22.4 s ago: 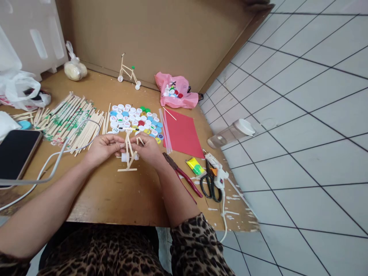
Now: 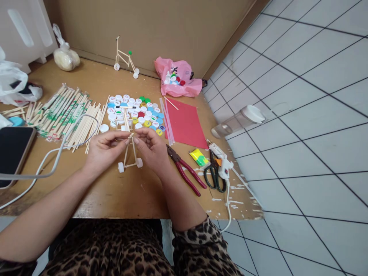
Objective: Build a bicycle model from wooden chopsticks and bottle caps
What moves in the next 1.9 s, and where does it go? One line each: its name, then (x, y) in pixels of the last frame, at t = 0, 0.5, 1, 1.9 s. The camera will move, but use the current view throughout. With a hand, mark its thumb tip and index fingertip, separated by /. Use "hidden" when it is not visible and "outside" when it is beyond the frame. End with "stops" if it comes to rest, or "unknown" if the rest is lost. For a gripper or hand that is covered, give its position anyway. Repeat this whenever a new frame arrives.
left hand: (131, 139)/(131, 135) (133, 143)/(130, 136) (132, 142)/(130, 139) (132, 143)/(130, 143)
right hand: (130, 138)/(131, 133) (133, 137)/(130, 138) stops

